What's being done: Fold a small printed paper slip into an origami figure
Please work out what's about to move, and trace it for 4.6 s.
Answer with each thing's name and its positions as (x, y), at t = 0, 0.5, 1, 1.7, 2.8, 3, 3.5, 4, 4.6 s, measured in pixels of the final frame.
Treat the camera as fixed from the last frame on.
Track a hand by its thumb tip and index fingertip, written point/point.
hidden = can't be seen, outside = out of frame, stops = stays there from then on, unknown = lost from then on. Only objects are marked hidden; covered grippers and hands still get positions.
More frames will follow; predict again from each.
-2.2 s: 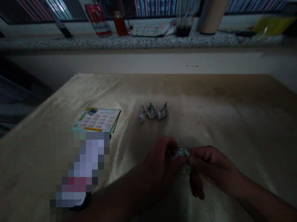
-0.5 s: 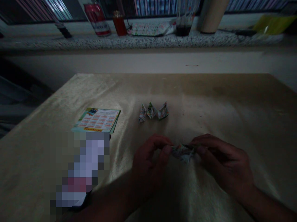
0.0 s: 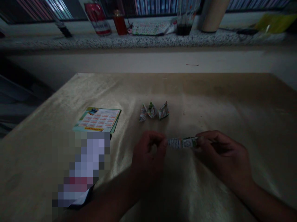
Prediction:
printed paper origami boat: (182, 143) (178, 147) (179, 151) (192, 167) (187, 163) (187, 162) (185, 157) (184, 154) (180, 147)
left hand: (163, 140)/(163, 141) (165, 152)/(170, 150) (174, 152)/(177, 151) (186, 170)/(188, 170) (183, 165)/(190, 169) (185, 164)/(189, 166) (184, 160)/(185, 160) (179, 159)/(185, 158) (175, 150)/(176, 151)
right hand: (198, 140)/(198, 142) (189, 149)/(183, 148) (188, 154)/(182, 153) (192, 169)/(186, 172) (192, 164)/(185, 168) (193, 164)/(189, 169) (186, 157)/(186, 164) (187, 156)/(186, 159) (186, 148)/(179, 144)

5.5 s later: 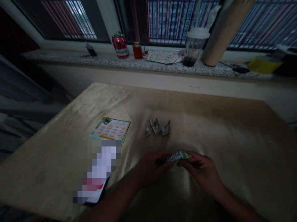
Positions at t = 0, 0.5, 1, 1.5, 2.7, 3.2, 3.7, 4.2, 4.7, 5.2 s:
printed paper origami boat: (179, 156) (160, 152) (165, 154) (168, 151) (168, 152) (168, 125) stops
left hand: (173, 163)/(174, 158) (157, 155)/(161, 152) (165, 149)/(165, 147) (169, 152)/(168, 152) (167, 143)/(168, 147) (169, 150)/(169, 153) (168, 150)/(168, 152) (133, 135)/(131, 132) (126, 132)/(122, 135) (122, 129)/(119, 132)
right hand: (179, 160)/(177, 159) (162, 157)/(160, 154) (170, 155)/(166, 158) (168, 156)/(164, 152) (169, 154)/(167, 156) (166, 130)/(167, 124) unknown

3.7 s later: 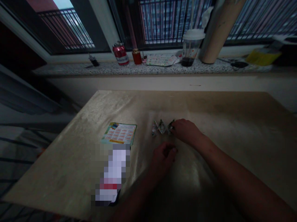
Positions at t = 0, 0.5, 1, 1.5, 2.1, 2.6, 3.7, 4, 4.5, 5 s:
green and white printed paper slip: (120, 133) (120, 133) (120, 132) (121, 131) (184, 148) (192, 155) (186, 166) stops
left hand: (175, 149)/(176, 150) (141, 136)/(138, 133) (134, 135)/(130, 138) (130, 132)/(127, 134) (181, 156)/(178, 157) (185, 146)/(182, 148) (178, 155)/(177, 146) (178, 156)/(179, 154) (177, 157)/(178, 158) (172, 156)/(173, 157)

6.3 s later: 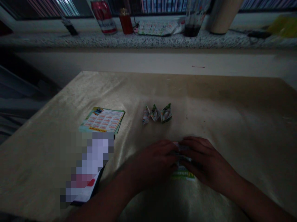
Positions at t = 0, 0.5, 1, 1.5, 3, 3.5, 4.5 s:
green and white printed paper slip: (181, 160) (179, 160) (181, 160) (181, 159) (182, 160) (192, 160) (177, 165)
left hand: (178, 166)/(180, 164) (175, 165)/(176, 167) (173, 167)/(180, 164) (170, 168)/(185, 165) (183, 178)/(182, 168) (171, 168)/(174, 172) (164, 150)/(158, 151)
right hand: (183, 160)/(175, 150) (186, 170)/(175, 163) (198, 169)/(187, 164) (189, 155)/(192, 149) (197, 184)/(186, 150) (197, 159)/(193, 159) (182, 150)/(184, 153)

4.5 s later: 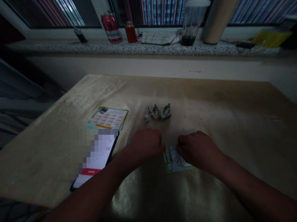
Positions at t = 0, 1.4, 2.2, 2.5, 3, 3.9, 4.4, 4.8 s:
green and white printed paper slip: (177, 158) (181, 141) (186, 138) (189, 142) (194, 160) (186, 151) stops
left hand: (164, 145)/(159, 146) (174, 139)/(174, 140) (182, 155)/(176, 125) (178, 142)/(174, 132) (188, 160)/(190, 153) (183, 149)/(184, 147) (184, 146)/(185, 147) (185, 146)/(187, 147)
right hand: (181, 145)/(183, 149) (196, 139)/(194, 126) (192, 150)/(190, 142) (191, 146)/(187, 146) (192, 150)/(188, 157) (193, 149)/(191, 144) (192, 148)/(191, 145) (191, 147)/(190, 145)

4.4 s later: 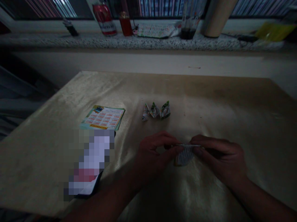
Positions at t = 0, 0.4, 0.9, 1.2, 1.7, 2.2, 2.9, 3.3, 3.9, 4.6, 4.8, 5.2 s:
green and white printed paper slip: (185, 154) (184, 154) (185, 154) (184, 156) (185, 162) (183, 162) (185, 165) (161, 132) (188, 149) (184, 138) (185, 137) (182, 142)
left hand: (184, 148)/(185, 148) (184, 148)/(187, 148) (184, 149)/(187, 147) (186, 150)/(186, 149) (186, 151)/(187, 150) (184, 149)/(184, 151) (184, 145)/(183, 152) (160, 124)/(160, 128) (176, 145)/(175, 137) (187, 151)/(176, 130) (186, 149)/(176, 130) (180, 150)/(173, 129)
right hand: (192, 149)/(191, 146) (192, 147)/(190, 146) (191, 149)/(190, 145) (191, 150)/(189, 147) (191, 152)/(188, 150) (186, 151)/(187, 158) (185, 150)/(185, 155) (193, 147)/(193, 152) (194, 136)/(194, 133) (186, 145)/(188, 121) (187, 143)/(188, 120) (188, 142)/(184, 125)

